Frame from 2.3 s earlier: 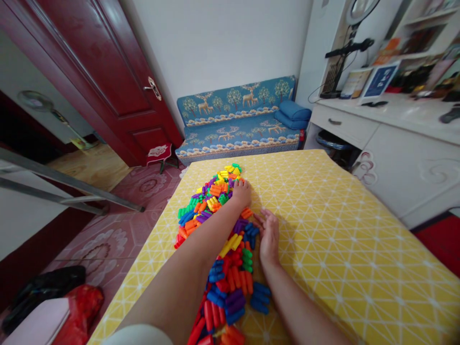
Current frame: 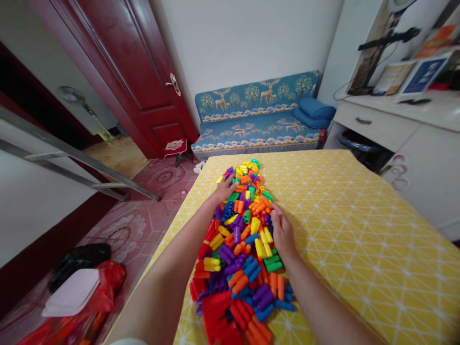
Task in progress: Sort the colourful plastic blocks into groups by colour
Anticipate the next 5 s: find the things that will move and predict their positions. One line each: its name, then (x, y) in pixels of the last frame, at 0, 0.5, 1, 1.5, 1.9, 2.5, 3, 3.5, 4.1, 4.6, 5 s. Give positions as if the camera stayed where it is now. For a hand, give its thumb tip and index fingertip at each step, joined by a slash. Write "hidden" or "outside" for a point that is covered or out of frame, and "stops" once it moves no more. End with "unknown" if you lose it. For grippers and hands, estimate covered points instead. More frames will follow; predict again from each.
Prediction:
yellow two-tube block: hidden hidden hidden hidden hidden hidden hidden (259, 251) (259, 251) (271, 244) (292, 240)
orange two-tube block: hidden (283, 200) (274, 193) stops
yellow three-tube block: (266, 237) (266, 237) (266, 237) (273, 238) (272, 238) (261, 262) (262, 263) (262, 263) (263, 267) (283, 267) (292, 281)
left hand: (240, 183)/(236, 176) (198, 225)/(199, 217) (242, 333)/(227, 276) (248, 225)/(244, 202) (194, 218)/(199, 215) (212, 219)/(211, 208) stops
right hand: (275, 212)/(271, 204) (278, 213)/(272, 206) (279, 213)/(272, 207) (282, 213)/(274, 207) (283, 213)/(274, 206) (250, 238)/(251, 213) (263, 193)/(275, 187) (247, 209)/(245, 200) (261, 265)/(259, 238) (275, 248)/(273, 237) (284, 241)/(284, 233)

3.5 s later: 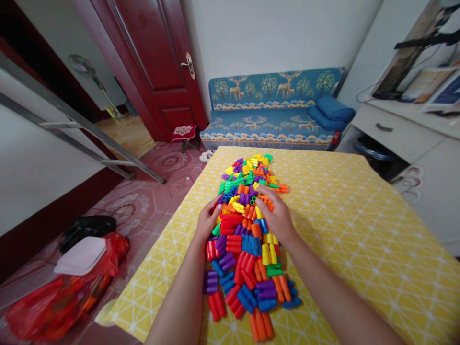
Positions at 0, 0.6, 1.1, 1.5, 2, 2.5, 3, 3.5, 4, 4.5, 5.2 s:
yellow two-tube block: (267, 239) (267, 239) (280, 234) (303, 233) (306, 232) (305, 231) (326, 216) (314, 214) (307, 176) (307, 167) (305, 166)
yellow three-tube block: (270, 254) (271, 253) (290, 256) (300, 269) stops
orange three-tube block: hidden hidden hidden (282, 232) (290, 246) (288, 245) (288, 250) stops
right hand: (260, 200)/(258, 191) (267, 253)/(268, 228) (282, 239)/(281, 229) (293, 233)/(292, 227) (293, 228)/(291, 226) (296, 233)/(296, 220) (322, 227)/(322, 206) (306, 236)/(308, 220) (301, 191)/(306, 180) (298, 180)/(308, 169) (293, 208)/(298, 199)

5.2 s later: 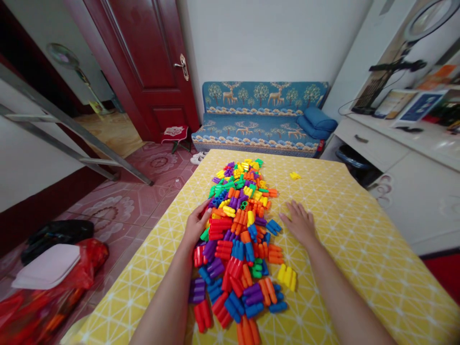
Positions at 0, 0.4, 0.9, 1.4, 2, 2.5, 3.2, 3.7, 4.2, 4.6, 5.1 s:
yellow two-tube block: (295, 175) (295, 175) (295, 175) (295, 175) (295, 175) (295, 175) (295, 175) (295, 175) (286, 170) (287, 171) (294, 183)
right hand: (281, 212)/(286, 204) (265, 227)/(263, 217) (287, 202)/(293, 195) (286, 184)/(294, 178) (286, 189)/(291, 182) (285, 187)/(297, 181) (290, 183)/(292, 178) (284, 194)/(290, 186) (279, 181)/(284, 172) (280, 178)/(284, 174) (282, 190)/(287, 182)

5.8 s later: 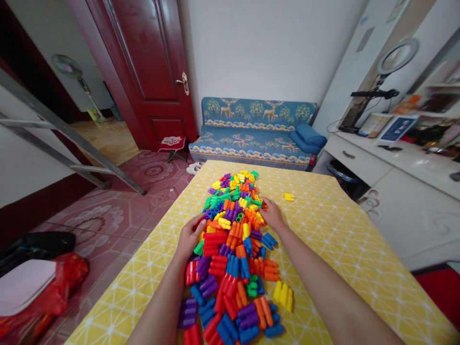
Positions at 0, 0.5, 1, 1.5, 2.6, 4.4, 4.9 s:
yellow two-tube block: hidden hidden (255, 206) (256, 208) (305, 205) (296, 197) (296, 197)
right hand: (258, 207)/(257, 198) (261, 208)/(262, 209) (262, 211)/(258, 206) (261, 214)/(254, 201) (296, 215)/(302, 206) (253, 201)/(254, 194) (297, 211)/(298, 206)

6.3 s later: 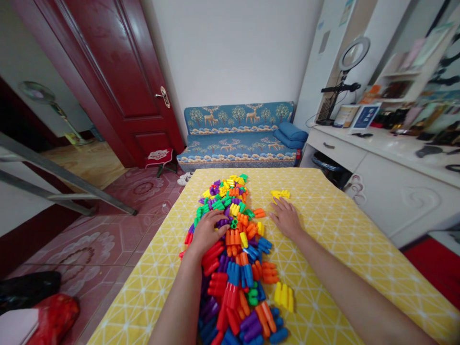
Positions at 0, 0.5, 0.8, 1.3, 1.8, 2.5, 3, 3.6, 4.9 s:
orange two-tube block: (259, 213) (259, 213) (263, 219) (282, 221) (323, 209) (322, 208) (316, 205) (312, 196) (314, 196)
right hand: (271, 213)/(270, 204) (265, 222)/(258, 208) (265, 223)/(258, 217) (282, 222)/(279, 217) (326, 212)/(327, 206) (328, 215)/(326, 214) (317, 212)/(315, 205) (304, 203)/(315, 195) (294, 211)/(298, 218)

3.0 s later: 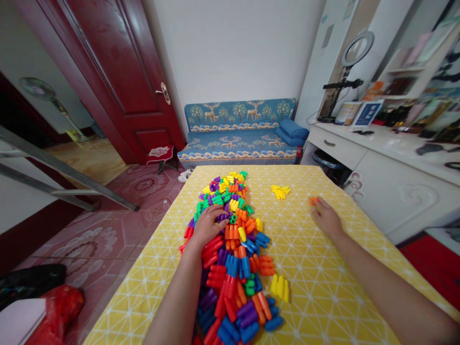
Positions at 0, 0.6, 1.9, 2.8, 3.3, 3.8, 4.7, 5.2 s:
orange two-tube block: (314, 201) (310, 193) (312, 192) (312, 192) (312, 192) (312, 192) (312, 192) (307, 190)
orange two-tube block: hidden hidden (296, 211) (302, 195) (305, 195) (305, 195) (302, 194) (300, 194)
right hand: (315, 208)/(313, 201) (303, 199)/(314, 191) (292, 207)/(296, 214) (295, 202)/(306, 196) (284, 205)/(289, 189) (271, 198)/(274, 187) (279, 197)/(281, 191) (301, 196)/(303, 188)

